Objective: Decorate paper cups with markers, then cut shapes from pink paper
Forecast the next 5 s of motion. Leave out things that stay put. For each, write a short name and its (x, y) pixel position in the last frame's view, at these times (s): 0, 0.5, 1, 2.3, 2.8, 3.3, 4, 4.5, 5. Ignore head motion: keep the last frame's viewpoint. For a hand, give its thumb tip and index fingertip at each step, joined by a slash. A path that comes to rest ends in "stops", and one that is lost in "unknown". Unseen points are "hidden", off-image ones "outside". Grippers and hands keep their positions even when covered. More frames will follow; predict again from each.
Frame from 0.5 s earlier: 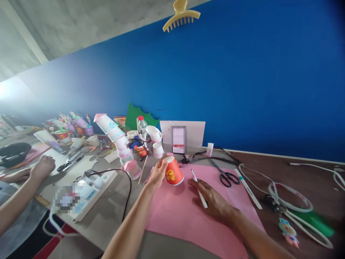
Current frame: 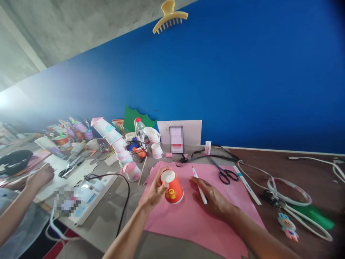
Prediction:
red paper cup: (172, 187) (175, 194) stops
left hand: (167, 183)/(171, 169) (179, 200)/(177, 179) (179, 201)/(177, 181) (178, 204)/(178, 183) stops

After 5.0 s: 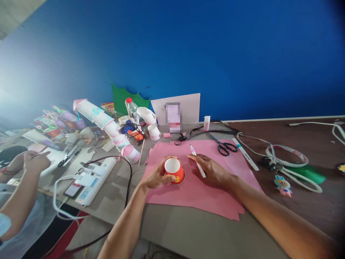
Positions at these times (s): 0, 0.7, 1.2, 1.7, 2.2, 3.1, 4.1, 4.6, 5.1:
white marker with pink tip: (198, 162) (198, 160) (218, 168) (188, 202) (186, 203) (192, 204) (205, 169) (202, 158) (198, 155)
right hand: (195, 169)/(187, 158) (195, 169)/(188, 156) (214, 164)/(201, 164) (185, 203)/(175, 196) (180, 203)/(172, 195) (187, 203)/(180, 201) (199, 169)/(195, 174) (199, 158)/(195, 160) (195, 155)/(194, 156)

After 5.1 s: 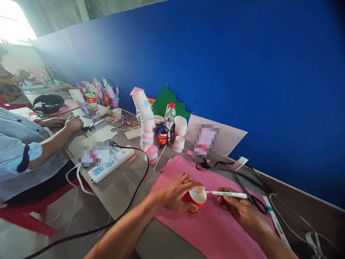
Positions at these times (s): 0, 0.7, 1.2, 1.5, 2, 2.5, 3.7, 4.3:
white marker with pink tip: (225, 194) (206, 176) (203, 178) (203, 180) (203, 181) (210, 176) (204, 171) (182, 164)
left hand: (200, 213)/(205, 190) (198, 208)/(204, 197) (197, 204)/(206, 197) (198, 203)/(208, 196) (198, 204)/(205, 195) (198, 203)/(206, 194) (201, 194)/(204, 190) (202, 199)/(203, 192)
right hand: (224, 193)/(218, 191) (200, 176)/(199, 175) (203, 178)/(199, 174) (199, 179)/(194, 176) (198, 179)/(193, 177) (208, 174)/(202, 175) (195, 174)/(199, 166) (180, 179)/(179, 171)

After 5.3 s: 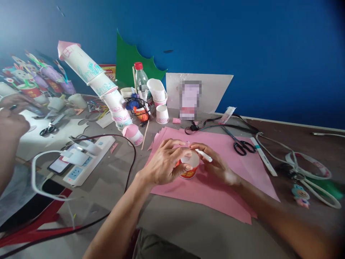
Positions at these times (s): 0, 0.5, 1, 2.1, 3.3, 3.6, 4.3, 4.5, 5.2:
white marker with pink tip: (202, 154) (201, 163) (201, 164) (170, 138) (170, 139) (170, 138) (176, 135) (180, 134) (206, 143)
right hand: (196, 164)/(192, 150) (187, 174)/(184, 154) (188, 176)/(184, 153) (168, 148)/(169, 146) (168, 152)/(168, 149) (170, 153)/(169, 146) (172, 143)/(175, 141) (174, 141)/(178, 140) (203, 141)/(207, 143)

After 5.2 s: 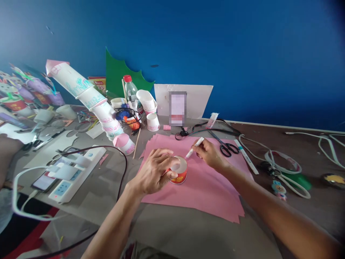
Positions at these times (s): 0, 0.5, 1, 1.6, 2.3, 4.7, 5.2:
red paper cup: (178, 170) (180, 172) (174, 153) (147, 137) (141, 137) stops
white marker with pink tip: hidden hidden hidden hidden (219, 143) (277, 121) (254, 145)
pink paper sheet: (196, 179) (196, 179) (196, 179) (196, 179) (196, 179) (179, 168) (183, 164)
left hand: (176, 175)/(181, 164) (177, 177)/(181, 161) (168, 158)/(167, 143) (151, 147)/(147, 134) (171, 161)/(171, 156) (155, 171)/(158, 172) (162, 174)/(168, 172)
right hand: (191, 146)/(196, 148) (217, 149)/(218, 152) (215, 136)/(211, 137) (193, 160)/(189, 148) (187, 170)/(182, 154) (202, 150)/(196, 146) (195, 157)/(188, 152)

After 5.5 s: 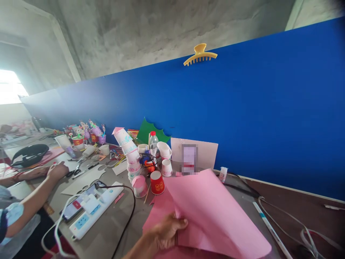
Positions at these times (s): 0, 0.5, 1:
pink paper sheet: (210, 212) (196, 188) (190, 186)
black scissors: (235, 207) (229, 213) (223, 218)
left hand: (189, 221)/(190, 221) (179, 206)/(178, 204) (181, 203)/(181, 201)

